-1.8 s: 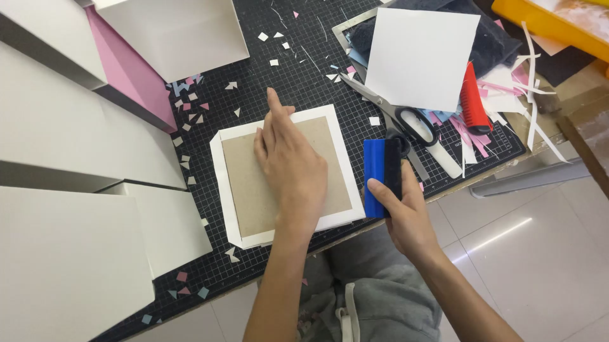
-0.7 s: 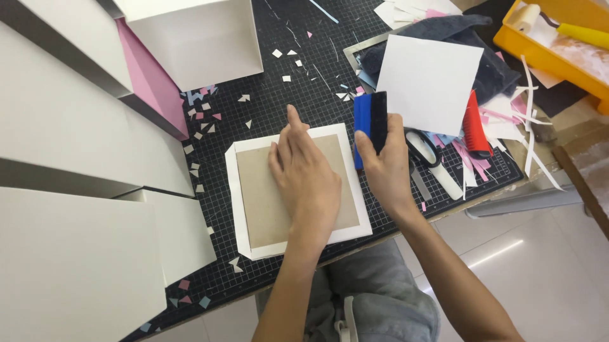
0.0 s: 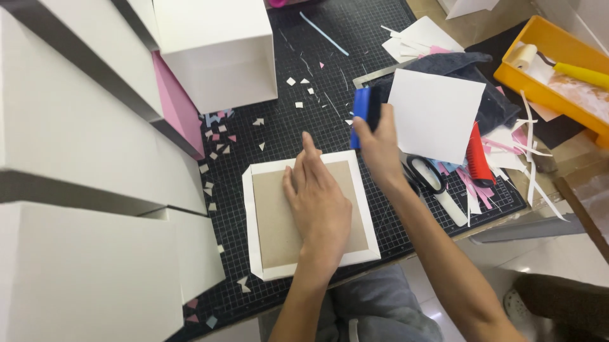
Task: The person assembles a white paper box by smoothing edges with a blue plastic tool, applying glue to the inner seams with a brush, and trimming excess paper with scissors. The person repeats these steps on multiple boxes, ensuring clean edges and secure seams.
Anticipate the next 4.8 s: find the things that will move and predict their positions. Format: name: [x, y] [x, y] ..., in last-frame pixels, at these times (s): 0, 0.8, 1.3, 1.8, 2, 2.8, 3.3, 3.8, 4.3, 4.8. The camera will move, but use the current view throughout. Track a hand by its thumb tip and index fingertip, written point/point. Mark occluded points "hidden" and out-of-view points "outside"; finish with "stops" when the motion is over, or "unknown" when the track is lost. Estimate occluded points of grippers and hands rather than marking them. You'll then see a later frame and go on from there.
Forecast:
blue plastic squeegee with black felt edge: [365, 114] [347, 140] [350, 145] [348, 143] [354, 145] [374, 247] [385, 244] [391, 298] [363, 182] [384, 205]
white paper box with brown cardboard base: [310, 214] [310, 215] [309, 215] [310, 214] [310, 213] [309, 214] [311, 214] [308, 210] [340, 232] [325, 226]
left hand: [325, 193]/[305, 135] [327, 197]/[302, 139] [323, 193]/[301, 136] [323, 190]/[301, 135] [323, 191]/[300, 136] [323, 183]/[303, 137] [323, 183]/[304, 137] [312, 174]/[310, 140] [344, 262]/[292, 218] [348, 186]/[338, 155]
right hand: [357, 118]/[367, 111] [349, 142]/[340, 121] [344, 145]/[340, 137] [342, 139]/[338, 134] [345, 132]/[340, 127] [373, 251]/[366, 231] [387, 244]/[381, 216] [400, 283]/[372, 281] [340, 142]/[384, 178] [381, 188]/[379, 167]

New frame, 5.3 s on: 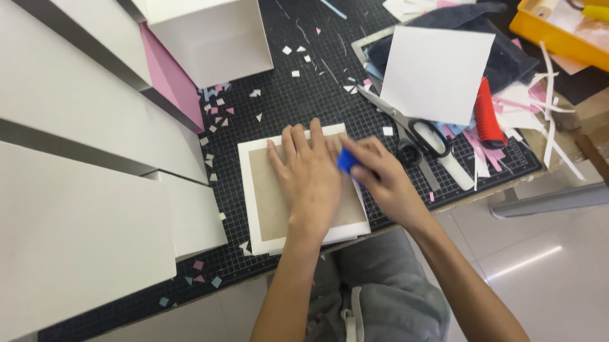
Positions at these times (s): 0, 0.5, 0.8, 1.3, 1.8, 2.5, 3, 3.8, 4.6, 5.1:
blue plastic squeegee with black felt edge: [350, 162] [365, 218] [366, 212] [339, 107] [325, 117] [343, 138] [347, 183] [366, 179] [343, 121] [347, 100]
white paper box with brown cardboard base: [303, 189] [300, 191] [300, 191] [300, 192] [302, 194] [291, 196] [289, 201] [301, 193] stops
left hand: [329, 140]/[315, 123] [327, 138]/[315, 125] [327, 138]/[316, 126] [345, 136]/[300, 113] [329, 168]/[293, 107] [290, 147]/[259, 117] [294, 149]/[263, 120] [318, 153]/[305, 121] [321, 147]/[310, 131] [308, 157]/[305, 127]
right hand: [350, 170]/[339, 139] [365, 233]/[350, 203] [367, 226]/[354, 196] [333, 104]/[321, 86] [321, 128]/[315, 108] [342, 142]/[336, 120] [335, 200]/[328, 174] [363, 192]/[363, 153] [340, 129]/[335, 94] [344, 109]/[338, 71]

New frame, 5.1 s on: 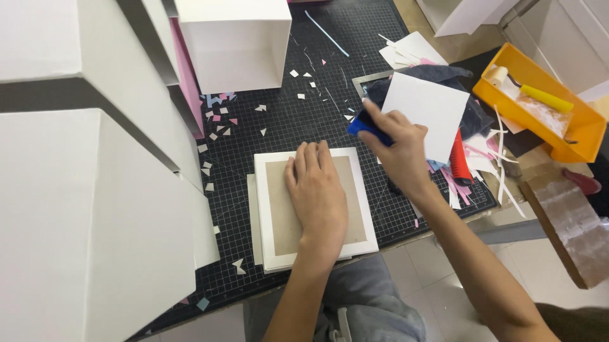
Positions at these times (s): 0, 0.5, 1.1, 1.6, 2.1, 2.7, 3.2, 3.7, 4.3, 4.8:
blue plastic squeegee with black felt edge: [367, 126] [366, 238] [401, 213] [395, 210] [392, 202] [390, 171] [374, 119] [376, 170] [361, 129] [355, 136]
right hand: [361, 134]/[365, 100] [365, 249]/[352, 219] [393, 215]/[389, 202] [383, 216]/[386, 182] [381, 207]/[396, 172] [376, 177]/[396, 143] [363, 127]/[379, 99] [389, 169]/[375, 162] [351, 123]/[344, 104] [355, 130]/[346, 128]

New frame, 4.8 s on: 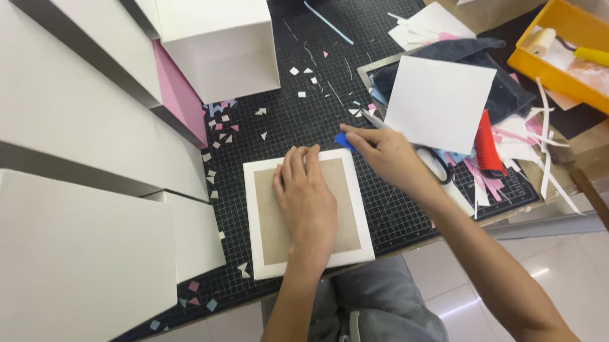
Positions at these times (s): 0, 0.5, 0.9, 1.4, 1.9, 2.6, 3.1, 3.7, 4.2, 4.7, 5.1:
blue plastic squeegee with black felt edge: [345, 141] [344, 141] [362, 212] [367, 252] [382, 257] [388, 252] [378, 270] [362, 291] [379, 300] [404, 269] [406, 267]
left hand: [311, 180]/[317, 150] [310, 177]/[318, 150] [307, 178]/[316, 149] [309, 174]/[318, 150] [307, 177]/[317, 148] [307, 175]/[315, 148] [306, 174]/[316, 149] [305, 178]/[314, 148] [387, 254]/[379, 201] [346, 227]/[344, 206] [354, 232]/[348, 217]
right hand: [342, 135]/[337, 131] [348, 140]/[339, 129] [368, 221]/[349, 209] [370, 266]/[354, 246] [376, 263]/[386, 249] [391, 246]/[388, 233] [366, 277]/[383, 262] [368, 303]/[363, 285] [383, 304]/[374, 295] [400, 282]/[394, 277] [398, 283]/[391, 280]

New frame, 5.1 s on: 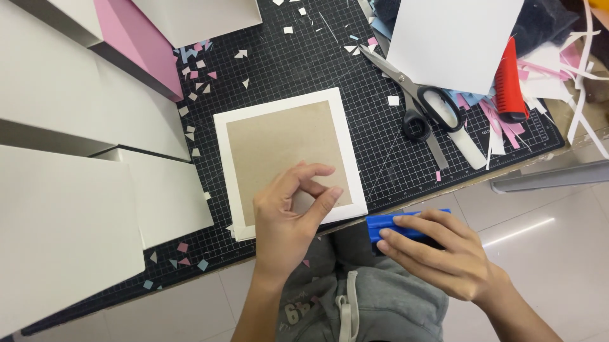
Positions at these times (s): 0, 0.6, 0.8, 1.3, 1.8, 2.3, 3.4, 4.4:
blue plastic squeegee with black felt edge: [400, 228] [399, 221] [375, 225] [405, 201] [403, 234] [391, 232] [391, 199] [367, 212]
white paper box with brown cardboard base: [289, 161] [285, 162] [283, 162] [278, 160] [278, 163] [280, 163] [265, 173] [266, 170]
left hand: [340, 190]/[333, 173] [333, 182]/[334, 167] [328, 181]/[329, 166] [315, 182]/[327, 175] [325, 189]/[330, 167] [326, 190]/[331, 168] [320, 191]/[322, 166] [316, 183]/[323, 165]
right hand: [391, 245]/[382, 242] [389, 246]/[375, 238] [369, 250]/[351, 243] [396, 202]/[398, 169] [389, 239]/[395, 223] [377, 236]/[383, 220] [377, 206]/[379, 196] [352, 230]/[369, 218]

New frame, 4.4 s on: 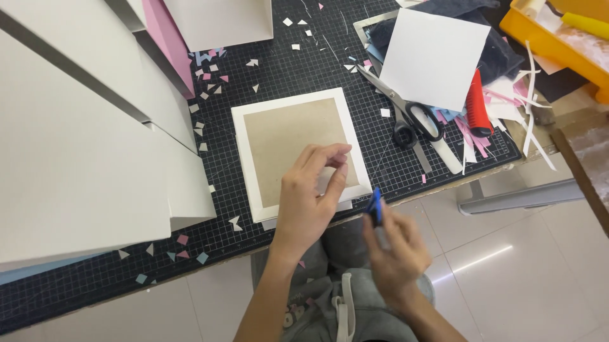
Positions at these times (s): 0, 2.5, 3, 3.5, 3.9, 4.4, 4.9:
blue plastic squeegee with black felt edge: [376, 206] [424, 155] stops
white paper box with brown cardboard base: [300, 154] hidden hidden [324, 140] [337, 130] [336, 132] [334, 134]
long-handled glue brush: hidden outside outside outside [466, 214] [456, 197] [486, 145]
right hand: [365, 219]/[384, 205] outside outside outside [426, 205]/[414, 201] [401, 176]/[400, 178] [437, 132]/[429, 135]

